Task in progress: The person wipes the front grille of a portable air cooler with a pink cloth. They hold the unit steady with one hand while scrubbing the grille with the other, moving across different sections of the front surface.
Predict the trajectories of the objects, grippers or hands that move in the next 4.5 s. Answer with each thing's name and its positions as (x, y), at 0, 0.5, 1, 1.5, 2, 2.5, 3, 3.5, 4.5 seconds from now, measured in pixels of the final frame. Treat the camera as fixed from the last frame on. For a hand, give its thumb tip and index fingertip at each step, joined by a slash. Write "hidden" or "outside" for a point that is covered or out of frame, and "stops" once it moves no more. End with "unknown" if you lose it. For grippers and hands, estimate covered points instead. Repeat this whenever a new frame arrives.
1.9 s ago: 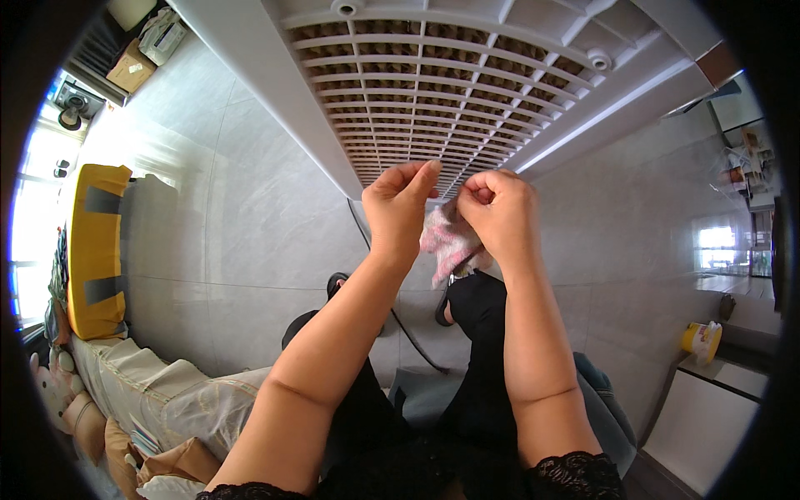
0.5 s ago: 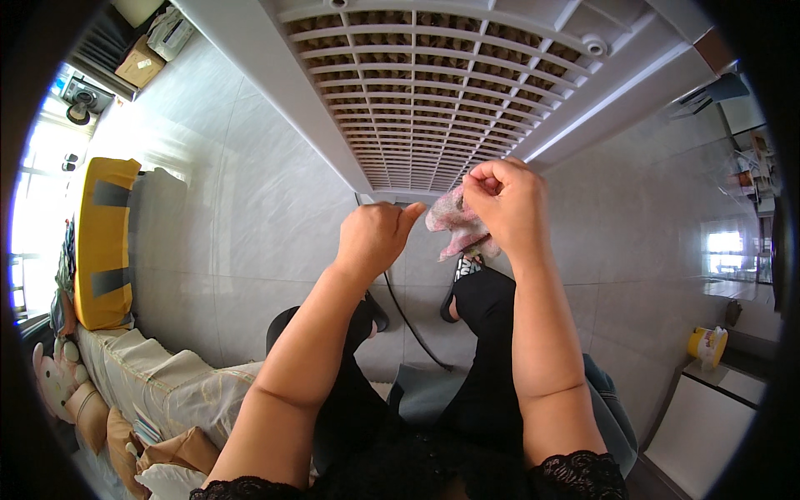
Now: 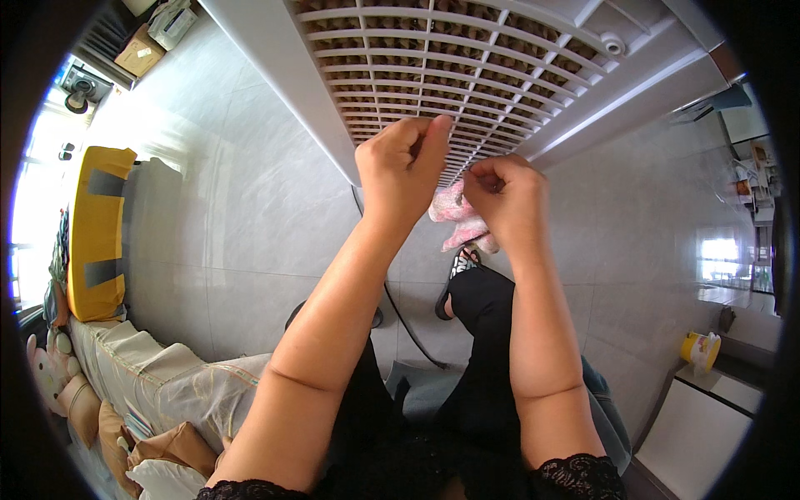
pink cloth: (458, 215) (449, 193) (437, 181) (444, 201) (437, 209) (439, 204) (428, 203) (436, 204) (450, 185)
left hand: (441, 122)/(435, 136) (421, 215)/(419, 193) (415, 210)/(394, 214) (420, 206)/(397, 196) (423, 195)/(402, 185) (427, 191)/(407, 180) (430, 186)/(417, 171) (432, 180)/(441, 175) (410, 165)/(407, 165)
right hand: (471, 178)/(474, 172) (471, 155)/(479, 149) (449, 152)/(452, 143) (471, 162)/(472, 159) (463, 153)/(464, 150) (444, 169)/(446, 162) (434, 169)/(442, 165) (435, 209)/(460, 187) (464, 164)/(477, 157)

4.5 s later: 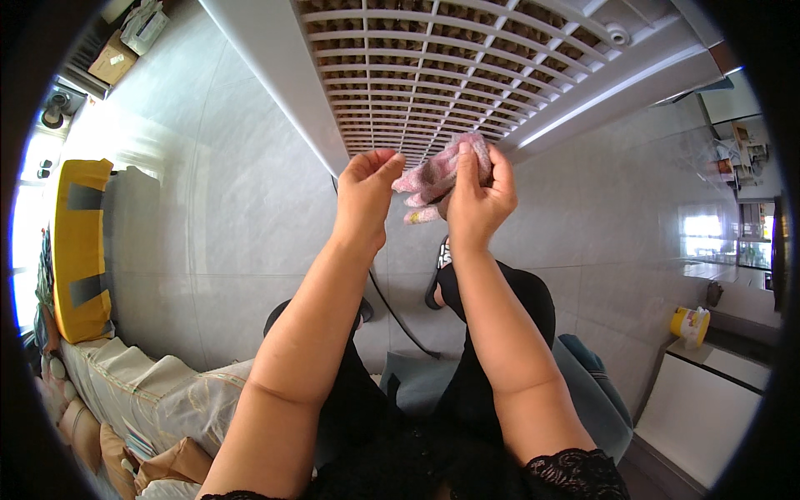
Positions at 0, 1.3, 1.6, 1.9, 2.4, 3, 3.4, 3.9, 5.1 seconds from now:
pink cloth: (441, 172) (413, 194) (423, 181) (427, 183) (419, 189) (416, 191) (419, 192) (414, 193) (414, 198)
left hand: (400, 154)/(395, 155) (376, 137)/(378, 142) (377, 136)/(380, 141) (376, 137)/(380, 141) (379, 137)/(382, 141) (379, 138)/(381, 142) (379, 137)/(381, 141) (377, 137)/(380, 143) (364, 165)/(313, 145)
right hand: (455, 151)/(468, 143) (425, 155)/(427, 162) (452, 148)/(454, 151) (441, 143)/(441, 148) (448, 154)/(443, 155) (447, 156)/(443, 156) (449, 159)/(444, 162) (431, 164)/(433, 166) (440, 165)/(441, 168)

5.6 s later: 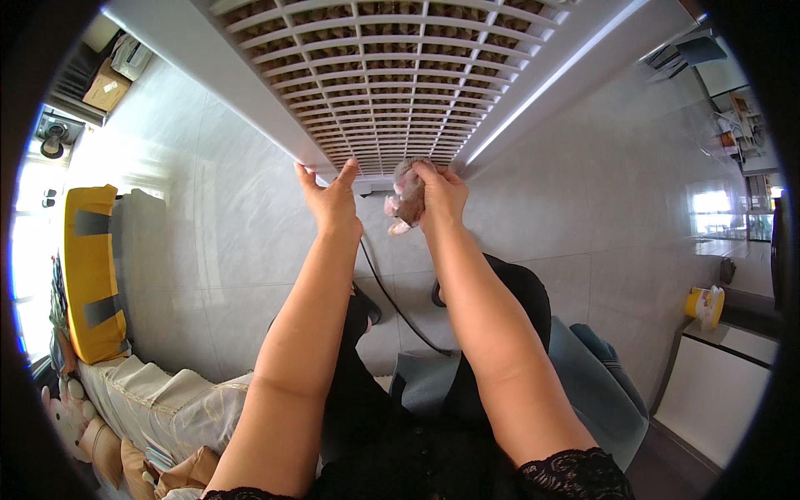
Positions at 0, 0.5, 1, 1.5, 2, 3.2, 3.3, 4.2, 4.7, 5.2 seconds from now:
pink cloth: (408, 195) (413, 196) (410, 206) (403, 199) (391, 205) (401, 204) (402, 203) (397, 204) (451, 132) (480, 98)
right hand: (423, 162)/(425, 166) (438, 164)/(441, 167) (412, 168)/(419, 170) (416, 169)/(425, 172) (408, 174)/(415, 176) (410, 179)/(416, 184) (418, 180)/(425, 185) (426, 176)/(430, 185) (496, 86)/(525, 78) (526, 36)/(541, 22)

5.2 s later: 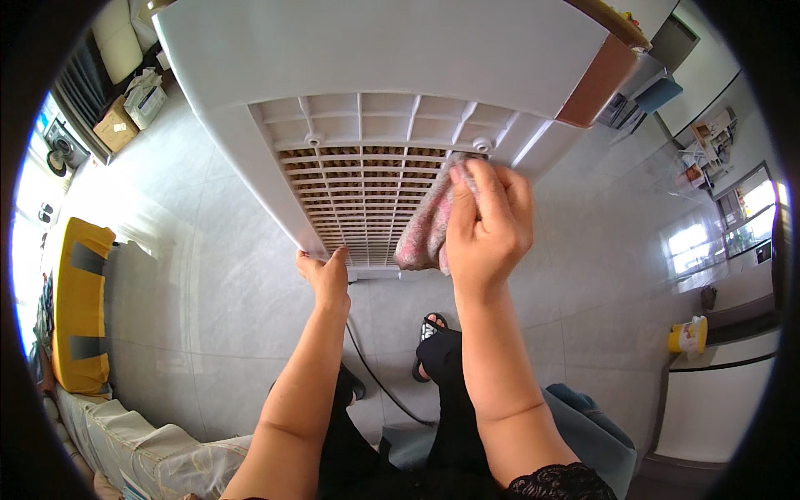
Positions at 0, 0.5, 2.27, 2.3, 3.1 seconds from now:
right hand: (462, 172)/(471, 162) (483, 179)/(483, 163) (456, 190)/(461, 166) (451, 190)/(456, 165) (453, 192)/(457, 175)

